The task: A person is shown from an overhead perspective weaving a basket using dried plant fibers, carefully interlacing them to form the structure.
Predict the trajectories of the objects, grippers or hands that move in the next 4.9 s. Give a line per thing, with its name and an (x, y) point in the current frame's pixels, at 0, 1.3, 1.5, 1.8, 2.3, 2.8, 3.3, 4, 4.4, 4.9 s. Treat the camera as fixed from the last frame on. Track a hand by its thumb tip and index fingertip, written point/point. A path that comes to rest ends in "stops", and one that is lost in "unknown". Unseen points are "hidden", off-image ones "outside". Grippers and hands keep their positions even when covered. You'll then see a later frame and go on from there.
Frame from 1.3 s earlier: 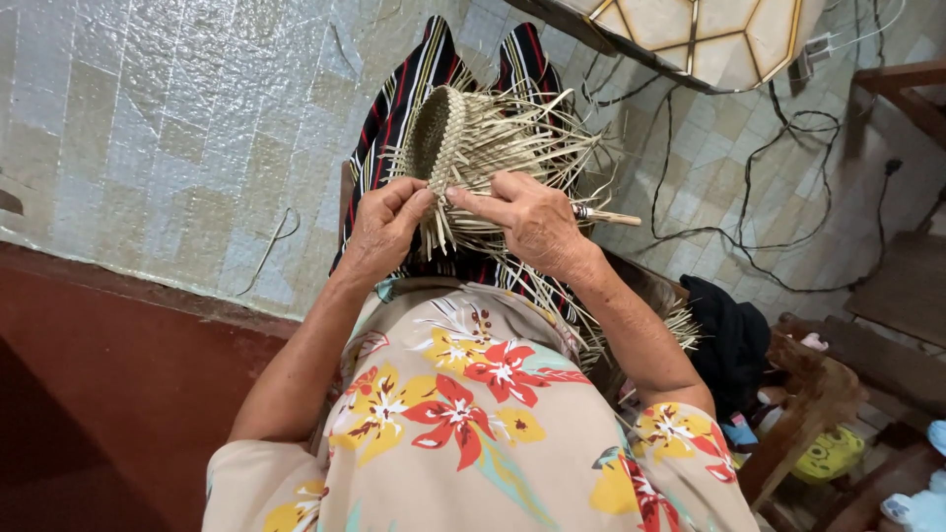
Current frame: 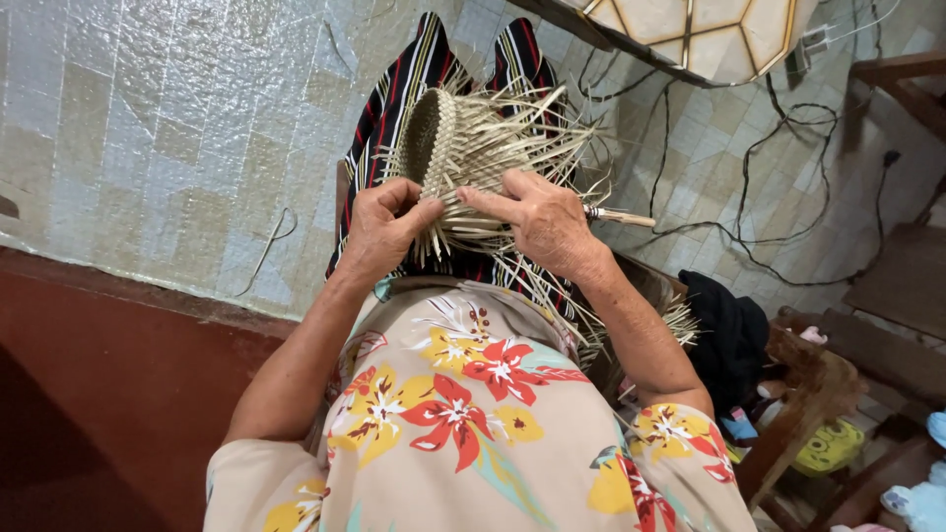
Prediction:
wooden-handled weaving tool: (603, 213) (589, 202) (589, 202) (591, 203) (603, 209) (598, 206) (597, 206) (602, 213) (582, 195) (578, 187)
left hand: (440, 201)/(424, 212) (428, 207)/(430, 206) (425, 200)/(425, 208) (426, 200)/(424, 209) (424, 200)/(424, 204) (423, 196)/(425, 200) (421, 196)/(424, 200) (423, 197)/(423, 206) (423, 204)/(423, 209) (428, 213)/(433, 216)
right hand: (512, 201)/(457, 194) (487, 205)/(456, 204) (488, 202)/(452, 201) (485, 201)/(451, 200) (483, 196)/(450, 196) (487, 202)/(451, 199) (483, 205)/(452, 201) (472, 197)/(447, 197) (477, 198)/(444, 203) (466, 212)/(450, 212)

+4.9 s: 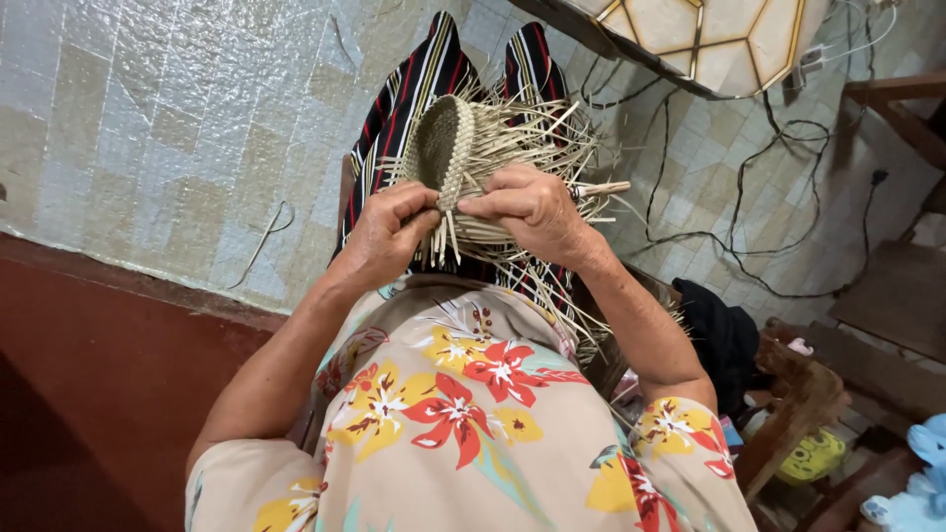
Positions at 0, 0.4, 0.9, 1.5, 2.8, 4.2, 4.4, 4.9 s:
wooden-handled weaving tool: (590, 191) (586, 191) (579, 196) (577, 206) (582, 199) (588, 197) stops
left hand: (439, 210)/(444, 213) (427, 211)/(433, 175) (445, 215)/(440, 209) (424, 201)/(421, 199) (439, 212)/(432, 203) (445, 205)/(436, 196) (444, 195)/(436, 181) (441, 190)/(442, 199)

